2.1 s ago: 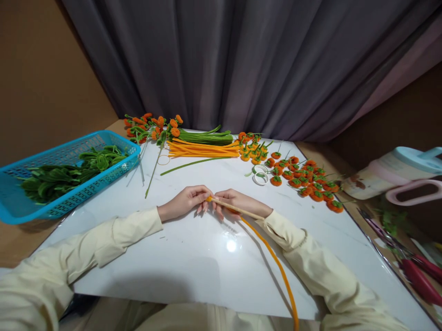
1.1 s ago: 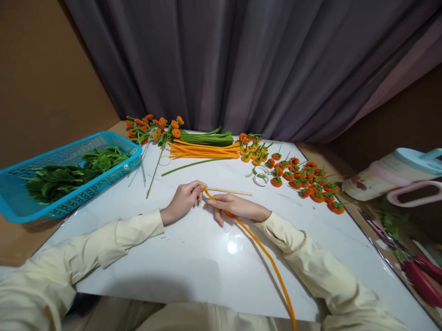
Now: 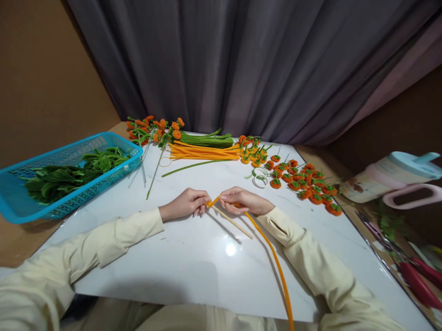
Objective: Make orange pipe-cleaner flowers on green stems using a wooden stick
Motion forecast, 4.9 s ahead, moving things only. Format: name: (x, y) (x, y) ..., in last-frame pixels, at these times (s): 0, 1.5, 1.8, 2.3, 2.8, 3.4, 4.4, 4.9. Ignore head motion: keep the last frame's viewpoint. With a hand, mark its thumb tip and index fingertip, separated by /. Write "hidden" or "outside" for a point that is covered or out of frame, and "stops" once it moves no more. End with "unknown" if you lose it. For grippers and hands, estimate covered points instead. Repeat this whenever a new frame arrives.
wooden stick: (229, 219) (227, 195) (217, 195) (213, 198) (219, 205) (227, 215) (231, 194) (231, 198)
long orange pipe cleaner: (269, 244) (258, 255) (262, 255) (265, 250) (277, 247) (278, 245) (272, 247) (268, 251)
left hand: (212, 198)/(207, 209) (208, 186)/(208, 193) (207, 188)/(208, 193) (205, 190)/(206, 196) (207, 194)/(206, 203) (211, 193)/(206, 203) (209, 190)/(214, 190) (211, 191)/(213, 192)
right hand: (220, 199)/(224, 207) (207, 203)/(210, 214) (208, 203)/(210, 215) (214, 201)/(213, 213) (217, 205)/(215, 217) (217, 201)/(220, 211) (214, 195)/(215, 206) (211, 196)/(211, 205)

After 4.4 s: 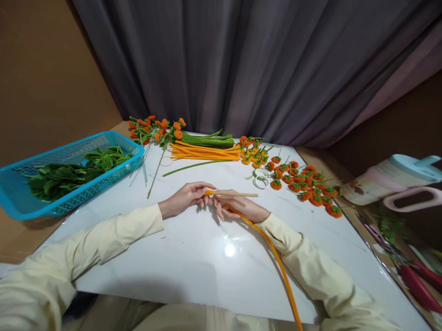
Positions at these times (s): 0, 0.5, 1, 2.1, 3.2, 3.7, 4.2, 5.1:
wooden stick: (231, 194) (231, 198) (232, 193) hidden (231, 194) (232, 209) (231, 196) hidden
long orange pipe cleaner: (272, 247) (268, 252) (268, 252) (262, 249) (273, 248) (266, 251) (277, 248) (280, 244)
left hand: (210, 190)/(215, 190) (212, 191)/(214, 192) (214, 192)/(215, 195) (213, 197)/(205, 203) (213, 194)/(210, 201) (214, 201)/(217, 198) (212, 191)/(215, 195) (206, 191)/(212, 194)
right hand: (214, 195)/(215, 206) (211, 196)/(212, 205) (210, 194)/(211, 205) (223, 204)/(217, 217) (217, 198)/(221, 209) (215, 199)/(218, 209) (210, 201)/(212, 216) (217, 198)/(216, 210)

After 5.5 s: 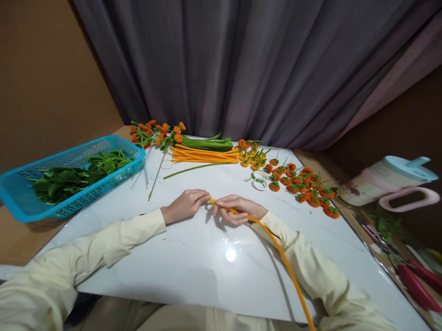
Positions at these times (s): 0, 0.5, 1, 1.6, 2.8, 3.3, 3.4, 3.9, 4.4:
wooden stick: hidden hidden (227, 205) (228, 199) (226, 199) (216, 203) (216, 203) (226, 221) (226, 216)
long orange pipe cleaner: (279, 248) (279, 247) (249, 253) (250, 258) (253, 259) (260, 257) (262, 255) (277, 248) (267, 249)
right hand: (219, 204)/(215, 214) (225, 205)/(223, 214) (217, 206)/(218, 212) (209, 203)/(213, 214) (211, 209)/(210, 221) (211, 211)/(215, 223) (212, 212)/(219, 222) (217, 207)/(228, 216) (214, 202)/(222, 211)

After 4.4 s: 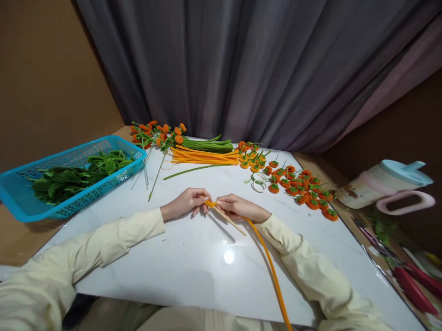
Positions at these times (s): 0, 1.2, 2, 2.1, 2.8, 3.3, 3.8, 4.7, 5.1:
wooden stick: (225, 217) (221, 183) (223, 198) (223, 197) (223, 198) (223, 198) (229, 198) (238, 196) (237, 194)
long orange pipe cleaner: (266, 250) (261, 257) (268, 259) (268, 259) (268, 260) (268, 259) (278, 248) (263, 212) (270, 215)
left hand: (212, 198)/(211, 202) (205, 186)/(208, 184) (205, 191)/(210, 194) (205, 191)/(210, 194) (201, 196)/(214, 193) (201, 196)/(214, 194) (198, 192)/(214, 194) (221, 181)/(226, 188) (222, 179)/(222, 186)
right hand: (214, 203)/(221, 212) (215, 190)/(212, 198) (208, 203)/(211, 214) (208, 203)/(211, 214) (209, 202)/(213, 215) (208, 203)/(213, 215) (214, 200)/(218, 210) (227, 181)/(231, 193) (227, 180)/(231, 192)

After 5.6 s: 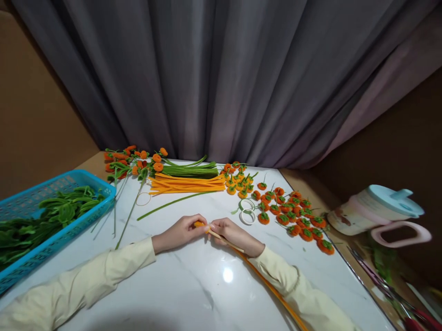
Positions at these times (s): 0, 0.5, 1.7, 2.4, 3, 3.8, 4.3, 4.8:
wooden stick: (221, 238) (221, 244) (221, 225) (218, 224) (215, 236) (210, 255) (212, 252) (219, 241)
long orange pipe cleaner: (264, 280) (258, 273) (197, 220) (206, 229) (244, 262) (248, 281) stops
left hand: (208, 227)/(207, 230) (205, 231)/(203, 235) (208, 218)/(201, 224) (204, 220)/(206, 227) (205, 228)/(200, 237) (204, 229)/(195, 236) (204, 229)/(195, 236) (205, 227)/(202, 232)
right hand: (207, 223)/(209, 238) (206, 226)/(213, 239) (204, 228)/(203, 244) (206, 226)/(205, 244) (206, 230)/(213, 246) (204, 241)/(207, 249) (208, 239)/(212, 244) (208, 231)/(214, 241)

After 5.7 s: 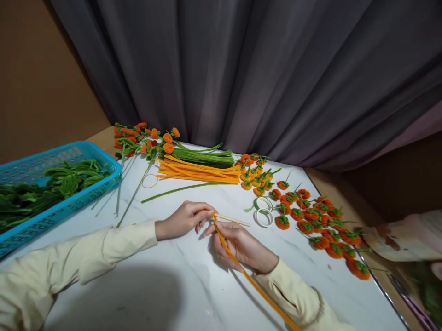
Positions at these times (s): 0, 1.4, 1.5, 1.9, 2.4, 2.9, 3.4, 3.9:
wooden stick: (229, 219) (215, 227) (215, 227) (217, 235) (220, 247) (224, 262) (224, 259) (228, 247)
long orange pipe cleaner: (250, 279) (264, 282) (264, 282) (266, 278) (270, 276) (272, 276) (263, 278) (262, 284)
left hand: (213, 212)/(215, 217) (212, 220)/(209, 226) (212, 220)/(209, 227) (212, 225)/(207, 233) (211, 229)/(204, 237) (211, 232)/(203, 239) (212, 228)/(203, 236) (213, 222)/(212, 223)
right hand: (216, 224)/(207, 234) (214, 231)/(218, 251) (214, 232)/(220, 251) (216, 233)/(222, 251) (217, 236)/(222, 255) (217, 235)/(223, 252) (215, 229)/(220, 248) (216, 225)/(217, 242)

